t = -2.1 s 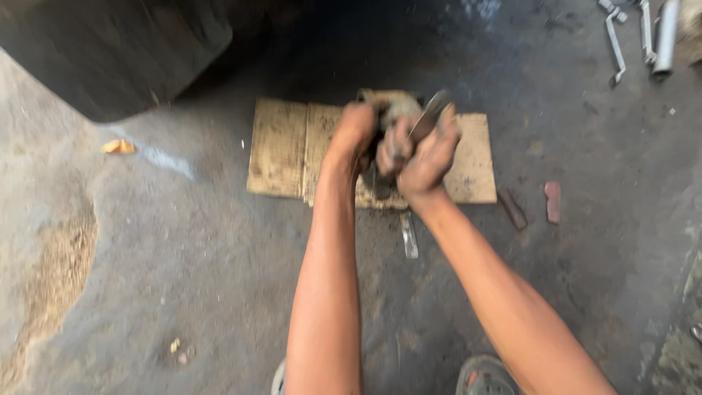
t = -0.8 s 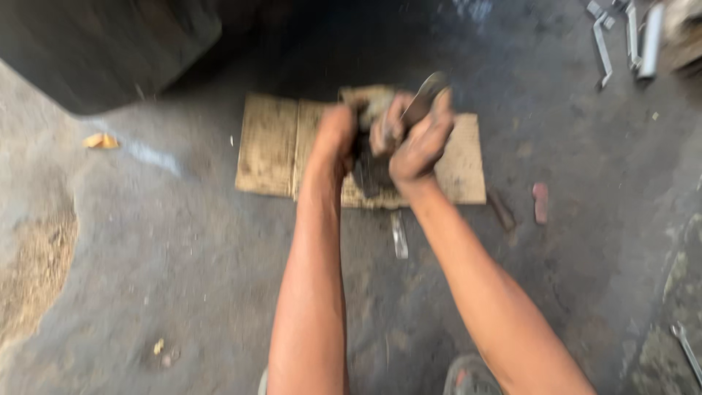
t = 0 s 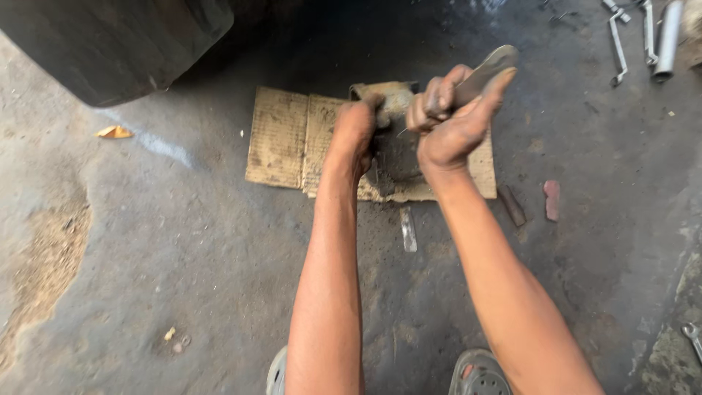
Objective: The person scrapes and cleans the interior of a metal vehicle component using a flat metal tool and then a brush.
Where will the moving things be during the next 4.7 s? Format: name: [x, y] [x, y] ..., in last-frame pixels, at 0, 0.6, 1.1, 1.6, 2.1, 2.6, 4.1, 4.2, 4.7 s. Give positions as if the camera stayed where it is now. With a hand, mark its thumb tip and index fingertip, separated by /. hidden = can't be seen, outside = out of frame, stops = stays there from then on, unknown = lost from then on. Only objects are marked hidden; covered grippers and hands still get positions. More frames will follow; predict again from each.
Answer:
grimy metal housing cover: [392, 134] [389, 142] [378, 126] [394, 138] [385, 136] [380, 122] [347, 124] [347, 126] [362, 131]
long hacksaw blade: [472, 84] [473, 81] [410, 115] [444, 78] [440, 102] [436, 90] [529, 261] stops
short flat metal scraper: [408, 229] [408, 229] [408, 229] [408, 229] [408, 229] [408, 229] [412, 219] [415, 220] [401, 194]
left hand: [377, 95]/[389, 107] [374, 101]/[384, 114] [366, 96]/[383, 103] [379, 100]/[389, 113] [367, 100]/[380, 102] [360, 93]/[378, 100] [315, 122]/[306, 90] [320, 114]/[307, 94] [350, 89]/[324, 100]
right hand: [496, 87]/[438, 116] [524, 82]/[459, 116] [492, 74]/[429, 115] [502, 80]/[439, 119] [494, 100]/[439, 134] [473, 79]/[421, 112] [407, 227]/[427, 215] [406, 226]/[424, 217] [406, 196]/[407, 192]

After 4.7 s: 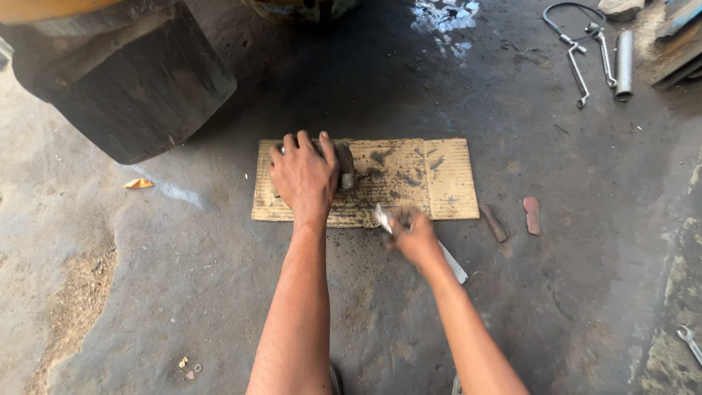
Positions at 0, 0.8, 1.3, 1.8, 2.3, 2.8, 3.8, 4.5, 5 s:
short flat metal scraper: [385, 219] [372, 150] [368, 131] [362, 131] [351, 153] [376, 126] [363, 152] [362, 149] [356, 150]
left hand: [323, 133]/[305, 143] [311, 132]/[303, 142] [304, 134]/[301, 143] [306, 135]/[303, 145] [303, 136]/[299, 144] [304, 134]/[301, 143] [308, 133]/[302, 142] [312, 132]/[307, 138] [313, 136]/[309, 143]
right hand: [390, 222]/[392, 217] [374, 150]/[371, 149] [367, 137]/[367, 138] [358, 143]/[358, 144] [349, 161]/[350, 159] [365, 141]/[364, 142] [353, 165]/[356, 166] [355, 163]/[359, 166] [355, 168]/[363, 168]

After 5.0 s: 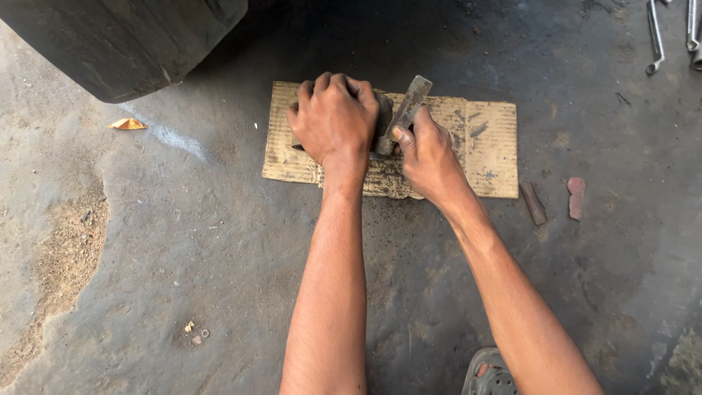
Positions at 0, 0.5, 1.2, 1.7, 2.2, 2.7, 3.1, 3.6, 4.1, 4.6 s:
grimy metal housing cover: [380, 123] [371, 139] [370, 133] [298, 142] [315, 142] [324, 143] [328, 142] [331, 144] [343, 139] [357, 135]
short flat metal scraper: [406, 110] [389, 143] [408, 220] [406, 174] [349, 169] [365, 166] [360, 172] [356, 177] [361, 161] [377, 148]
left hand: [348, 83]/[341, 92] [345, 97]/[338, 103] [346, 77]/[323, 84] [235, 115]/[233, 118] [261, 104]/[251, 103] [270, 113]/[266, 113] [278, 108]/[271, 108] [280, 108]/[271, 111] [297, 95]/[284, 104] [318, 98]/[309, 100]
right hand: [397, 129]/[406, 130] [389, 158]/[400, 151] [419, 237]/[420, 234] [397, 178]/[394, 177] [357, 169]/[345, 148] [365, 153]/[370, 138] [362, 176]/[361, 159] [355, 175]/[355, 151] [363, 176]/[361, 141] [374, 157]/[378, 134]

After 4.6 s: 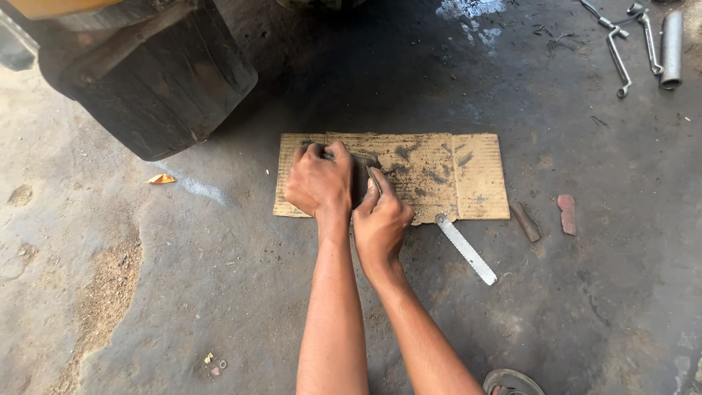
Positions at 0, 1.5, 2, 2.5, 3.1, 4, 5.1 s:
grimy metal housing cover: [358, 173] [362, 183] [345, 181] [343, 169] [397, 167] [395, 153] [409, 167]
short flat metal scraper: [374, 182] [400, 165] [379, 145] [384, 141] [426, 147] [430, 124] [441, 132]
left hand: [324, 146]/[317, 149] [324, 151]/[317, 153] [336, 136]/[315, 147] [306, 151]/[297, 148] [370, 121]/[369, 145] [370, 139]/[384, 151] [384, 143]/[398, 152]
right hand: [373, 189]/[374, 171] [389, 165]/[405, 150] [372, 152]/[376, 119] [375, 152]/[383, 119] [420, 158]/[436, 131] [419, 134]/[443, 99] [432, 143]/[453, 105]

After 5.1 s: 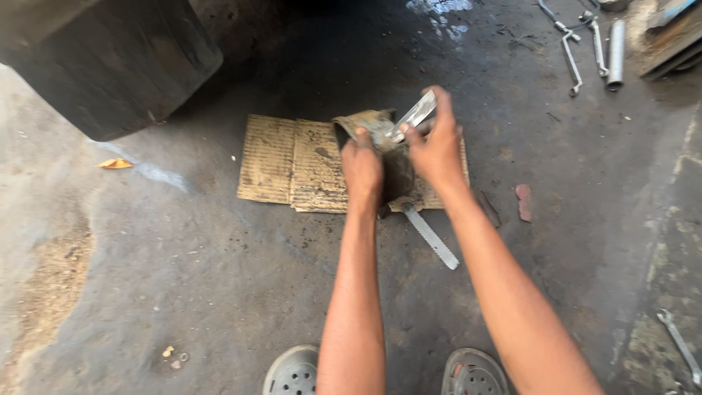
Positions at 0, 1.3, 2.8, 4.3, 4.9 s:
grimy metal housing cover: [382, 151] [361, 145] [369, 127] stops
short flat metal scraper: [414, 116] [398, 162] [395, 141] [387, 158] [389, 148]
left hand: [357, 126]/[370, 136] [349, 148]/[360, 155] [359, 120]/[374, 152] [357, 121]/[371, 155] [355, 120]/[368, 150]
right hand: [405, 128]/[426, 90] [391, 174]/[392, 154] [393, 152]/[404, 126] [385, 168]/[391, 143] [386, 156]/[394, 131]

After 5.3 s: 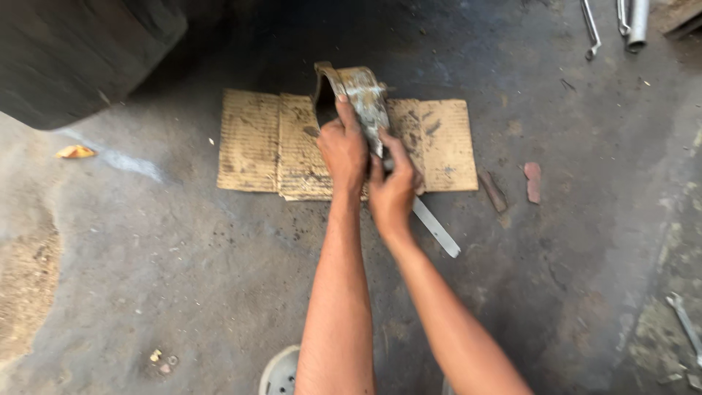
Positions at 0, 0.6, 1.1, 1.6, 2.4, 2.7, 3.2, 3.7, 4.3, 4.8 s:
short flat metal scraper: [378, 146] [382, 139] [390, 136] [386, 157] [390, 124] [393, 125] [387, 89] [387, 128] [388, 99] [380, 128]
left hand: [342, 93]/[361, 130] [344, 94]/[365, 135] [344, 101]/[364, 139] [346, 100]/[366, 139] [348, 105]/[365, 140] [348, 103]/[361, 142] [347, 107]/[356, 146] [346, 106]/[358, 149] [349, 104]/[358, 142] [350, 104]/[360, 140]
right hand: [376, 156]/[381, 128] [383, 152]/[389, 123] [389, 148]/[398, 129] [385, 161]/[388, 138] [391, 136]/[398, 112] [393, 133]/[396, 110] [388, 97]/[387, 73] [385, 133]/[387, 104] [390, 112]/[388, 85] [380, 137]/[382, 107]

